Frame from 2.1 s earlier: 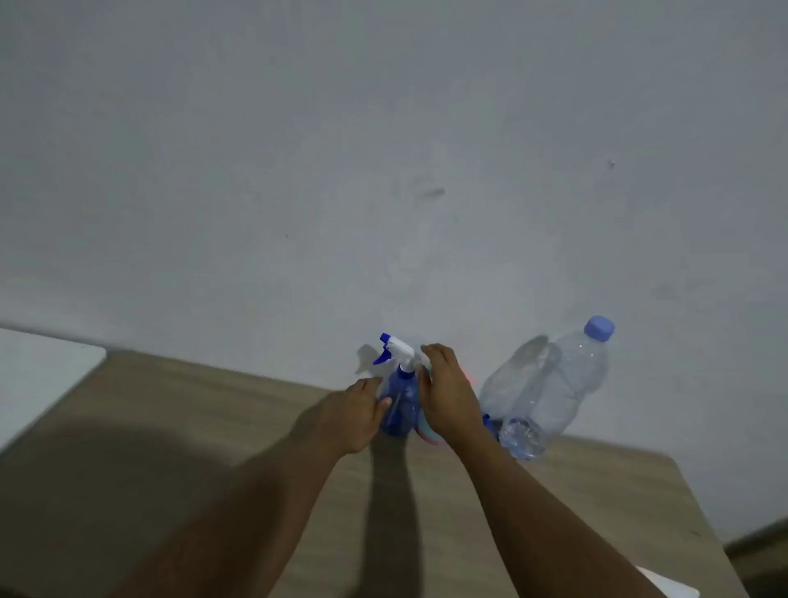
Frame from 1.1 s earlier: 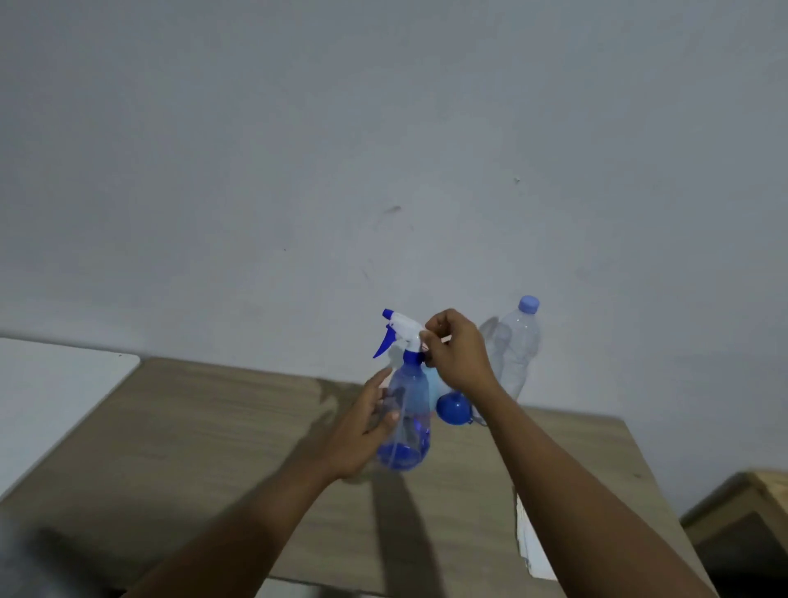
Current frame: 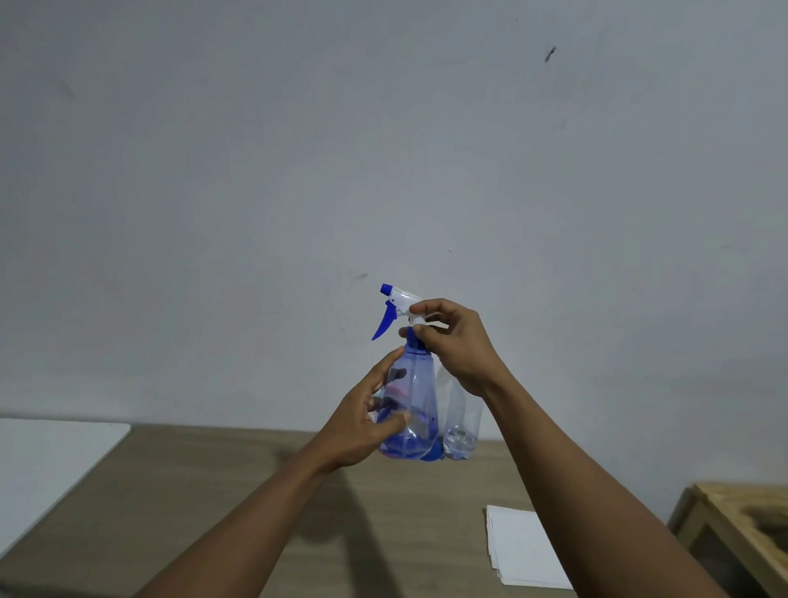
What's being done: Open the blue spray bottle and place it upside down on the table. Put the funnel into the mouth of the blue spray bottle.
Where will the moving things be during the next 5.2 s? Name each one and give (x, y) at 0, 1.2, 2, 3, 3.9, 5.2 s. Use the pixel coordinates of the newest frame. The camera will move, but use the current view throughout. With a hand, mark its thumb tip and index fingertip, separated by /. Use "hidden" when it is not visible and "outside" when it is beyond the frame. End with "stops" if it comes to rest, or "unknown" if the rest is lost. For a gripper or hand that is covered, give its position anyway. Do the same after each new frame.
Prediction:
translucent blue spray bottle body: (410, 404) (383, 396) (353, 483) (352, 496) (354, 494) (353, 501)
white and blue spray nozzle: (403, 302) (378, 300) (435, 416) (412, 507) stops
blue plastic funnel: (433, 451) (433, 451) (433, 451) (433, 451) (429, 456) (359, 450)
left hand: (410, 412)/(400, 350) (388, 403)/(375, 350) (355, 507)/(350, 462) (355, 524)/(343, 473) (357, 522)/(342, 475) (352, 528)/(339, 484)
right hand: (414, 326)/(410, 314) (390, 325)/(385, 309) (442, 435)/(439, 423) (441, 476)/(442, 472) (446, 470)/(444, 459) (384, 442)/(375, 449)

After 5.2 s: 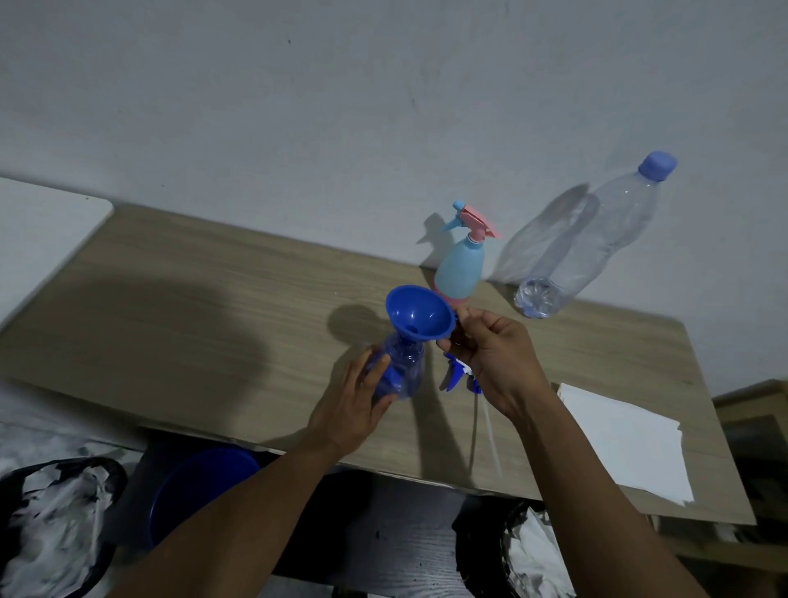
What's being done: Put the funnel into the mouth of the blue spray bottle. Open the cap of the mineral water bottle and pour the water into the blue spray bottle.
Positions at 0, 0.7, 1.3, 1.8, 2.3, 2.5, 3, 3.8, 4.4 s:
clear mineral water bottle: (592, 240) (592, 240) (592, 240) (606, 256) (627, 366) (623, 401) (604, 416) stops
small pale blue bottle cap: (658, 165) (658, 165) (658, 165) (677, 175) (737, 289) (729, 329) (698, 350) outside outside
left hand: (396, 395)/(385, 345) (393, 394)/(381, 348) (562, 357)/(544, 323) (638, 222)/(611, 189) (680, 352)/(649, 295) (667, 390)/(644, 332) (687, 363)/(673, 307) (750, 355)/(679, 335) (722, 359)/(717, 326)
right hand: (462, 313)/(444, 318) (470, 320)/(458, 327) (633, 291)/(633, 280) (645, 256)/(655, 219) (675, 376)/(683, 321) (672, 410)/(677, 354) (633, 440)/(662, 396) (632, 424)/(664, 413) (630, 423)/(660, 410)

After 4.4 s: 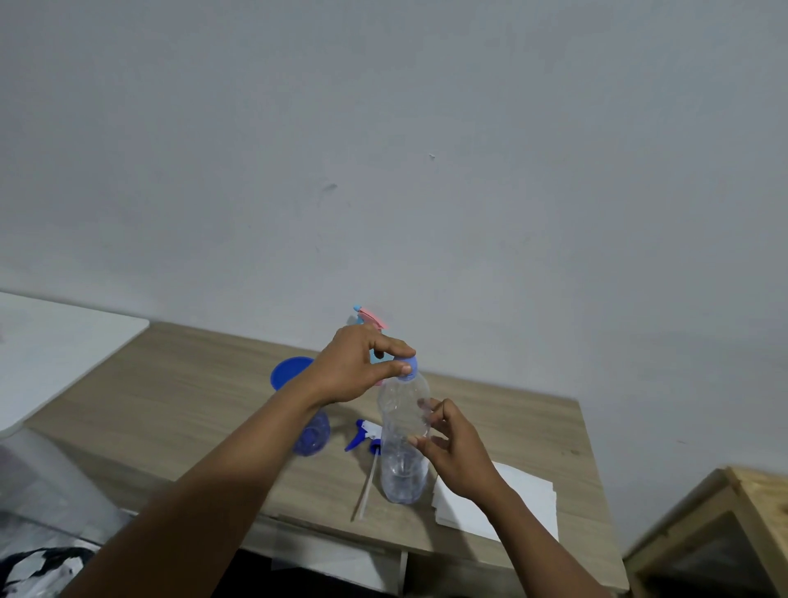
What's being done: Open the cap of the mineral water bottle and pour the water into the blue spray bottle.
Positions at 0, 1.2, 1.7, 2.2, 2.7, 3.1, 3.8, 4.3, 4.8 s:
clear mineral water bottle: (405, 435) (409, 434) (407, 425) (407, 410) (353, 431) (362, 446) (366, 437) stops
small pale blue bottle cap: (406, 366) (366, 364) (320, 484) (316, 490) stops
left hand: (410, 367)/(413, 350) (372, 372)/(367, 352) (324, 486)/(322, 481) (306, 490)/(296, 472) (277, 397)/(280, 354) (277, 393)/(285, 362) stops
right hand: (409, 432)/(423, 420) (412, 439)/(429, 418) (396, 436)/(422, 414) (396, 407)/(421, 389) (320, 391)/(326, 364) (320, 403)/(327, 377) (320, 399)/(325, 375) (323, 404)/(327, 380) (328, 409)/(336, 383)

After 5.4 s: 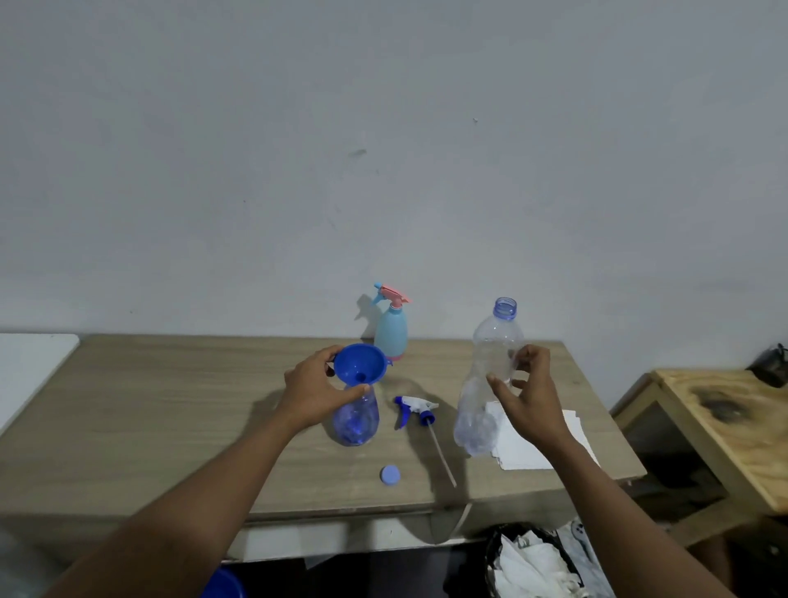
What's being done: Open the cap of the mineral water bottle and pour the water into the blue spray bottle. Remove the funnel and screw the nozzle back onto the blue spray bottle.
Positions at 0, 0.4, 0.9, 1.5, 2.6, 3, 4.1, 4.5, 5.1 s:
translucent blue spray bottle body: (356, 417) (356, 417) (357, 415) (351, 421) (324, 416) (323, 418) (329, 401) (357, 374) (393, 360)
white and blue spray nozzle: (416, 406) (416, 406) (416, 406) (416, 406) (416, 406) (407, 402) (398, 295) (417, 172) (423, 154)
blue plastic funnel: (359, 365) (360, 365) (361, 366) (357, 369) (366, 429) (371, 442) stops
left hand: (372, 389)/(351, 351) (372, 390)/(339, 345) (360, 406)/(346, 383) (352, 410)/(341, 386) (324, 409)/(315, 380) (325, 421)/(314, 384) (329, 390)/(309, 354) (347, 359)/(336, 321) (376, 345)/(377, 300)
right hand: (491, 379)/(515, 357) (486, 388)/(516, 367) (447, 404)/(453, 408) (383, 364)/(383, 368) (396, 435)/(391, 435) (398, 415)/(406, 407) (408, 310)/(400, 295) (435, 195)/(426, 173) (442, 189)/(428, 165)

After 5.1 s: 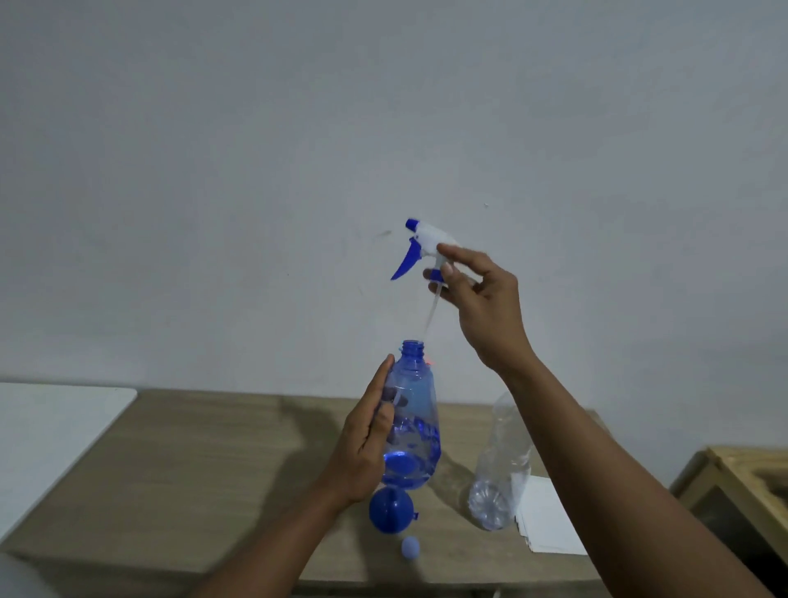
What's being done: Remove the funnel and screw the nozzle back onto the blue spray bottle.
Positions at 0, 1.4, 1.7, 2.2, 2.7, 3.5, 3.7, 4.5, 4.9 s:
translucent blue spray bottle body: (410, 420) (414, 405) (414, 401) (413, 395) (411, 391) (397, 440) (418, 495) (442, 533) (369, 399)
white and blue spray nozzle: (432, 240) (423, 285) (421, 280) (420, 275) (413, 273) (410, 342) (395, 396) (411, 430) (365, 355)
left hand: (391, 404)/(394, 362) (399, 378)/(404, 341) (400, 374)/(404, 336) (394, 366)/(403, 330) (398, 364)/(400, 326) (363, 425)/(368, 414) (325, 490)/(305, 465) (310, 528)/(278, 493) (313, 511)/(288, 485)
right hand: (447, 269)/(435, 251) (427, 322)/(419, 298) (434, 315)/(419, 292) (419, 310)/(416, 284) (418, 308)/(414, 275) (398, 346)/(387, 353) (385, 397)/(379, 407) (405, 430)/(414, 439) (365, 362)/(373, 372)

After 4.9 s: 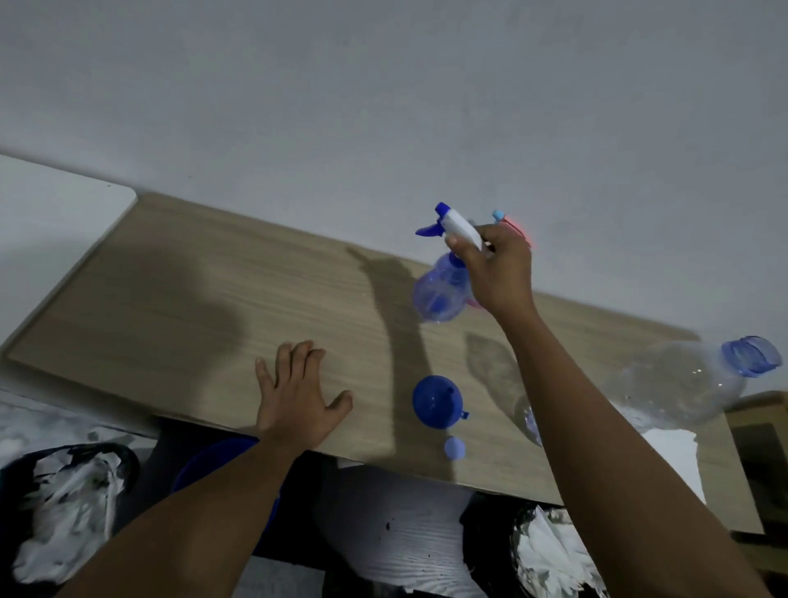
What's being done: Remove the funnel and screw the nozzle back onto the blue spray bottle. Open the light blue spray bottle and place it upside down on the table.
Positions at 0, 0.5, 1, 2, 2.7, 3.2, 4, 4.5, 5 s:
translucent blue spray bottle body: (443, 287) (395, 260) (410, 265) (410, 265) (410, 265) (410, 265) (410, 265) (410, 265) hidden
white and blue spray nozzle: (457, 226) (399, 199) (405, 205) stops
light blue and pink spray bottle: (506, 247) (506, 247) (506, 247) (491, 285) (622, 352) (675, 430) (665, 417) (632, 379) (600, 353)
left hand: (349, 392)/(322, 353) (349, 392)/(320, 352) (345, 389)/(321, 352) (475, 297)/(476, 264) (591, 395)/(580, 249) (616, 459)/(631, 269) (582, 421)/(618, 250) (563, 397)/(588, 228) (553, 386)/(561, 216)
right hand: (452, 236)/(459, 252) (399, 214)/(404, 212) (419, 232)/(444, 203) (524, 253)/(515, 252) (716, 167)/(709, 155) (718, 229)/(720, 196) (725, 228)/(761, 171) (722, 199)/(741, 147) (665, 180)/(673, 135)

